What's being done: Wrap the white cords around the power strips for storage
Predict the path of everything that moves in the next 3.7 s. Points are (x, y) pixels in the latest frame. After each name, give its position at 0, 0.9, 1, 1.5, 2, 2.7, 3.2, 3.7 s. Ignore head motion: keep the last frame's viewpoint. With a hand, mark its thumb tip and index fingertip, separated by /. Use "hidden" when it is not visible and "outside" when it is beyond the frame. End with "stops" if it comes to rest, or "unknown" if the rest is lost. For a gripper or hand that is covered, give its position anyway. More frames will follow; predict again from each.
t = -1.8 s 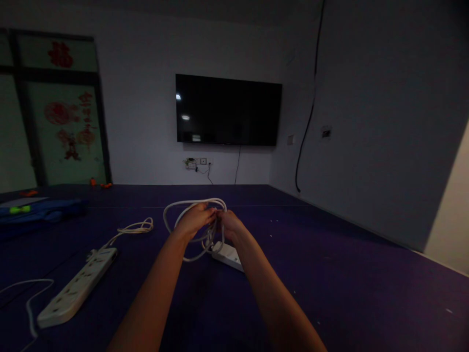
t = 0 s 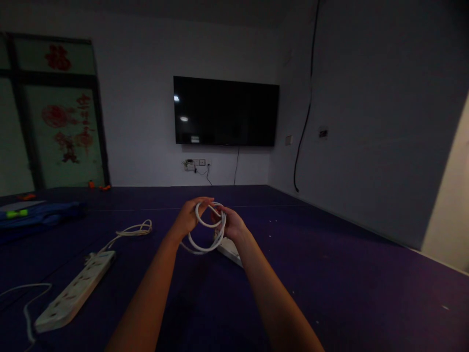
white power strip with cord: (230, 251) (249, 261) (248, 260) (246, 261) (250, 261) (249, 261) (240, 259) (237, 250)
left hand: (211, 200)/(216, 207) (182, 186)/(187, 201) (174, 185)/(177, 200) (135, 177)/(144, 188) (83, 178)/(92, 189) (120, 173)/(130, 180) (120, 187)/(122, 187) (122, 204)/(117, 204)

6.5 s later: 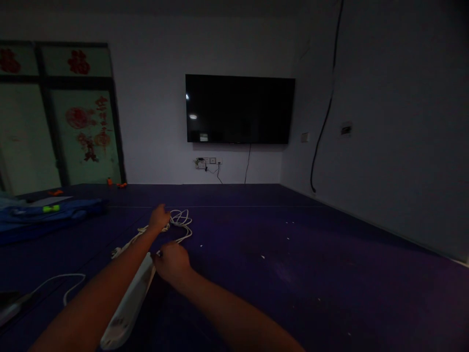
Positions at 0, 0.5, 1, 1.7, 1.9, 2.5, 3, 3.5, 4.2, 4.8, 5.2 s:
left hand: (174, 210)/(170, 206) (255, 277)/(254, 261) (256, 282)/(254, 265) stops
right hand: (152, 259)/(161, 257) (243, 277)/(241, 279) (240, 283)/(237, 284) (240, 284)/(238, 285) (240, 283)/(238, 284) (239, 283)/(238, 283) (240, 283)/(238, 284) (240, 283)/(237, 283) stops

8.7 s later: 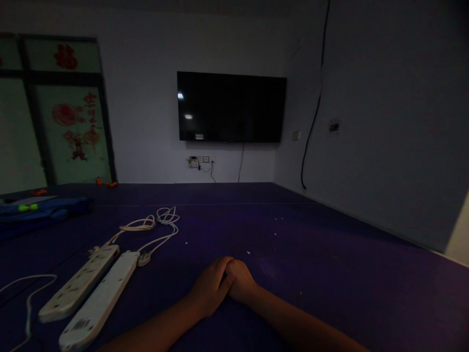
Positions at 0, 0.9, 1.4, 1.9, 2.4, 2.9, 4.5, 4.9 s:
white power strip with cord: (105, 295) (105, 295) (105, 295) (105, 295) (105, 295) (105, 295) (106, 292) (95, 297)
left hand: (235, 275)/(235, 259) (235, 275)/(235, 259) (235, 275)/(235, 259) (234, 274)/(235, 259) (235, 275)/(235, 259) (234, 275)/(235, 259) (171, 233)/(167, 229) (156, 202)/(159, 206)

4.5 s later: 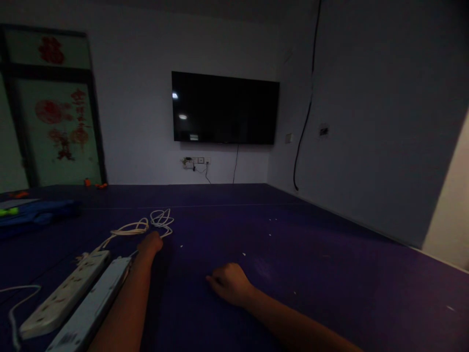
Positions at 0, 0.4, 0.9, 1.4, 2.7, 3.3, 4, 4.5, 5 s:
white power strip with cord: (95, 301) (83, 308) (160, 249) (185, 247) (164, 250) (192, 254) (176, 251) (176, 254) (170, 258)
left hand: (165, 236)/(161, 232) (150, 204)/(154, 209) (162, 173)/(164, 179) (173, 166)/(180, 172) (184, 177)/(174, 188) (214, 182)/(204, 183) (187, 181)/(186, 175) (195, 179)/(192, 179) (187, 174)/(185, 183)
right hand: (209, 280)/(216, 286) (210, 279)/(216, 287) (238, 210)/(229, 208) (222, 206)/(219, 205) (254, 182)/(252, 178) (259, 179)/(252, 173) (237, 179)/(236, 174) (233, 187)/(235, 185) (276, 179)/(276, 177)

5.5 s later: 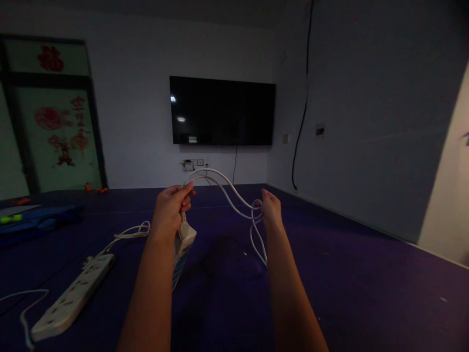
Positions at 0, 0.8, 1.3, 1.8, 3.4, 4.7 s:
white power strip with cord: (181, 256) (180, 251) (187, 244) (181, 245) (178, 250) (220, 192)
left hand: (197, 185)/(191, 192) (183, 184)/(184, 186) (193, 185)/(194, 187) (181, 181)/(185, 184) (180, 176)/(183, 179) (210, 213)/(206, 184)
right hand: (262, 190)/(258, 191) (210, 192)/(209, 193) (184, 212)/(192, 221) (210, 206)/(207, 211) (197, 235)/(198, 232) (239, 177)/(238, 182)

